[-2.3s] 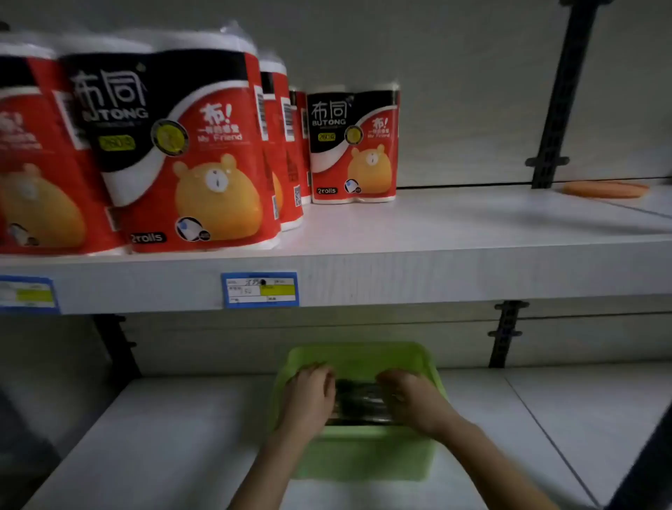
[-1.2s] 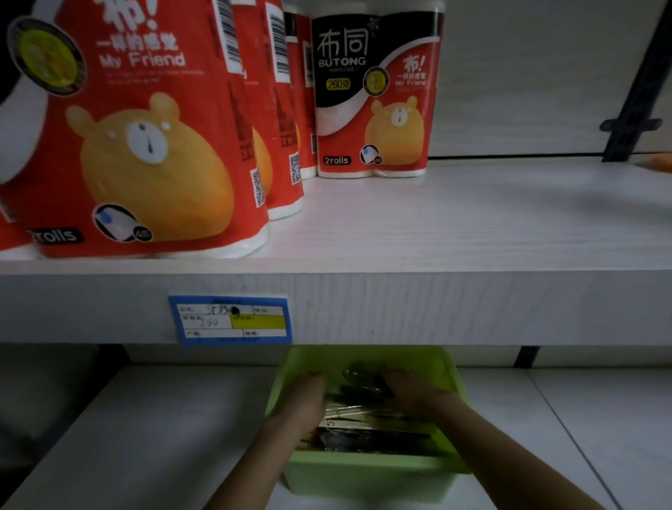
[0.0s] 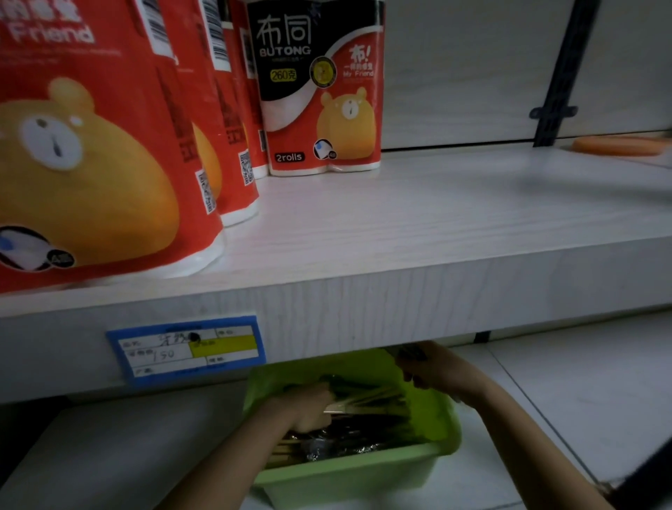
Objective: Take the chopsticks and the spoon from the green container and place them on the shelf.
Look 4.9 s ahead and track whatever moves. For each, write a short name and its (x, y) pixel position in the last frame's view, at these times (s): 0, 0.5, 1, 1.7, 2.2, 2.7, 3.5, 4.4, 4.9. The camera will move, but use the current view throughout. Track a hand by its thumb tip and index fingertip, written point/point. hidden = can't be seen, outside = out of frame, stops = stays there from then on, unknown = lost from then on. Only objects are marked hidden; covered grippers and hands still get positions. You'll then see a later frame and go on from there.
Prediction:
wrapped pale chopsticks bunch: (341, 406) (327, 384) (346, 376) outside outside outside outside outside outside
wrapped metal spoons bunch: (412, 355) (441, 374) (496, 395) outside outside outside outside outside outside
left hand: (330, 412)/(328, 401) (330, 391)/(330, 386) (376, 358)/(371, 374) outside outside outside outside outside/(656, 353) outside
right hand: (396, 358)/(395, 363) (409, 346)/(411, 355) (463, 355)/(465, 364) outside outside outside outside outside outside

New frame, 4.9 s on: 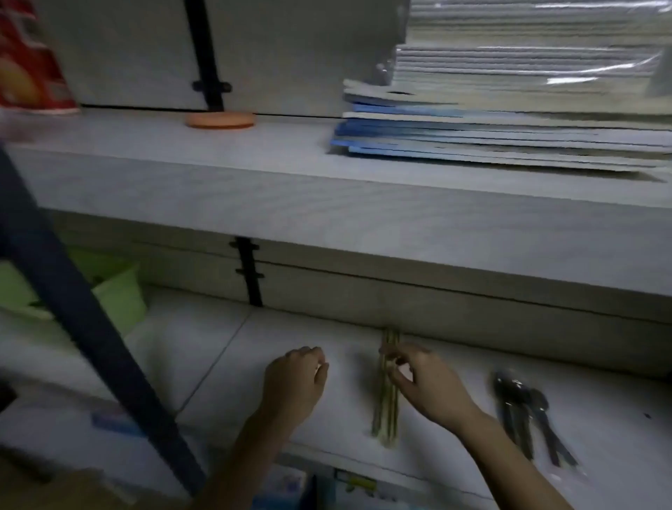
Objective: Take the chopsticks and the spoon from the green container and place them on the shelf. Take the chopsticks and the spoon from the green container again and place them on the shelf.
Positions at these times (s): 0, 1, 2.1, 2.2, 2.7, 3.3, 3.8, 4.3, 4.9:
long wrapped metal spoons bunch: hidden hidden hidden hidden (69, 303) (90, 298) (88, 297) (58, 270) (54, 283)
left hand: (327, 351)/(324, 354) outside (23, 265)/(35, 269) (37, 271)/(47, 275) (64, 274)/(69, 280) (60, 273)/(66, 281) (59, 270)/(67, 274) (52, 310)/(65, 309) (58, 310)/(62, 314)
right hand: (386, 364)/(377, 343) outside (69, 284)/(84, 275) (64, 307)/(90, 287) (63, 309)/(84, 301) (80, 298)/(97, 297) (70, 291)/(95, 293) (48, 257)/(50, 267) (56, 265)/(50, 271)

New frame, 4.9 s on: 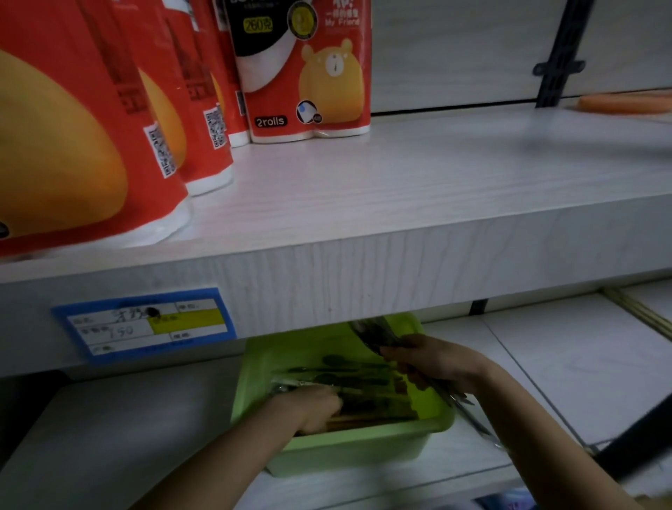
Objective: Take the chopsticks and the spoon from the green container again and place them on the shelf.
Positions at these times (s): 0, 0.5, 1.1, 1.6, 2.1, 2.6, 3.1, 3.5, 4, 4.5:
golden wooden chopsticks bunch: (346, 419) (335, 378) (392, 394) outside outside outside outside (647, 330) (638, 338) (609, 328)
long wrapped metal spoons bunch: (422, 370) (439, 369) (516, 416) outside outside outside outside outside outside outside
left hand: (325, 413)/(322, 417) (342, 385)/(333, 378) (412, 383)/(404, 390) outside outside outside outside outside/(669, 335) (669, 318)/(662, 329) outside
right hand: (380, 348)/(387, 359) (397, 342)/(404, 350) (484, 362)/(478, 364) outside outside outside outside outside outside outside

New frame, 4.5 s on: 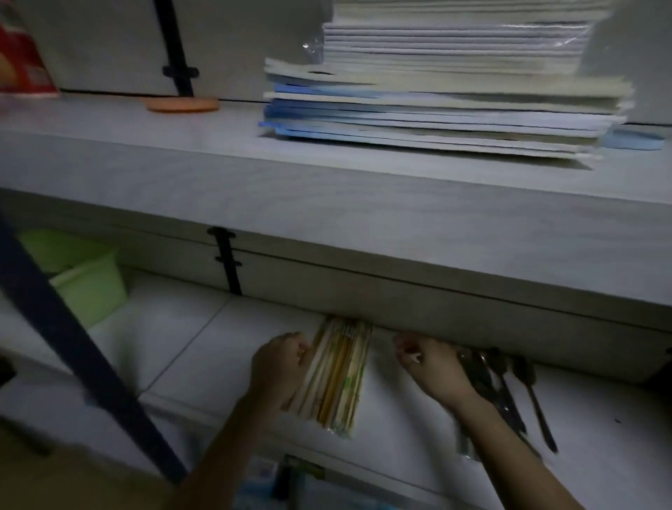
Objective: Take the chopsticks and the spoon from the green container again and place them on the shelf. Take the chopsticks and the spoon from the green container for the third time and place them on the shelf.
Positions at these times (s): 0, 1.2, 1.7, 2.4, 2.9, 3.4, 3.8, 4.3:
left hand: (308, 342)/(306, 347) outside outside (44, 259)/(49, 264) (39, 293)/(63, 284) (59, 259)/(57, 266) (54, 258)/(60, 267) (44, 259)/(36, 267)
right hand: (399, 352)/(392, 346) outside outside (71, 260)/(80, 265) (46, 291)/(65, 284) (51, 297)/(70, 292) (52, 292)/(75, 288) (56, 260)/(80, 266)

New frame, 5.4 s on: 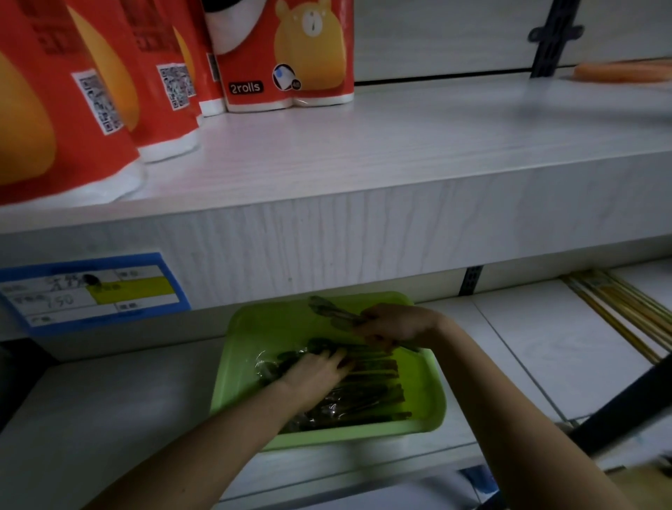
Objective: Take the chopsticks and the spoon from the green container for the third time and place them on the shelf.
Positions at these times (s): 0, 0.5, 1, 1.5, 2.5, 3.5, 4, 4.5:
mixed wooden chopsticks bunch: (357, 371) (350, 374) (341, 382) (330, 358) (395, 339) outside outside outside
slim wrapped metal spoons bunch: (362, 323) (368, 322) (378, 321) (403, 318) (499, 341) outside outside outside
left hand: (318, 373)/(352, 350) (328, 372)/(335, 355) (334, 385)/(327, 365) (347, 361)/(334, 374) (419, 289)/(413, 301) outside outside outside
right hand: (352, 330)/(368, 335) (353, 325)/(363, 329) (356, 321)/(364, 326) (374, 302)/(376, 309) (479, 324)/(476, 333) outside outside outside

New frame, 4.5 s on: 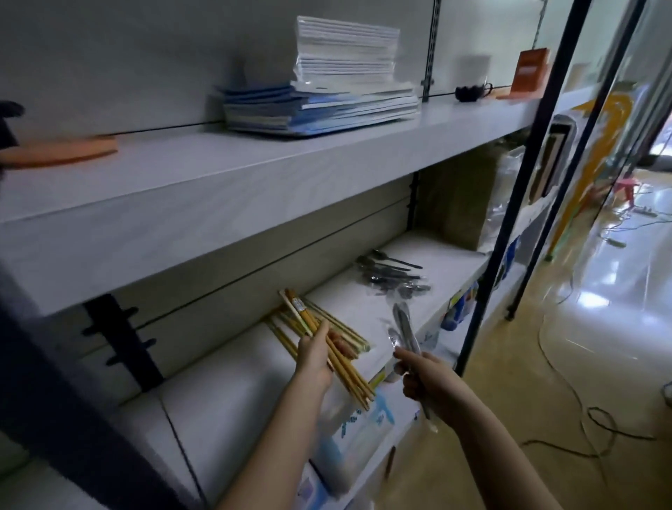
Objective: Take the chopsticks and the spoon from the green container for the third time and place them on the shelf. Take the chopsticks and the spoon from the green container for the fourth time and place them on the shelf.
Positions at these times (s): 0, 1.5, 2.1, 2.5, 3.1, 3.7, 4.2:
mixed wooden chopsticks bunch: (328, 349) (292, 349) stops
slim wrapped metal spoons bunch: (412, 355) (401, 261) hidden hidden hidden hidden hidden
left hand: (327, 322)/(333, 332) (298, 312)/(290, 312) outside outside unknown
right hand: (391, 351)/(391, 359) (357, 274)/(348, 270) (244, 493)/outside outside outside outside outside

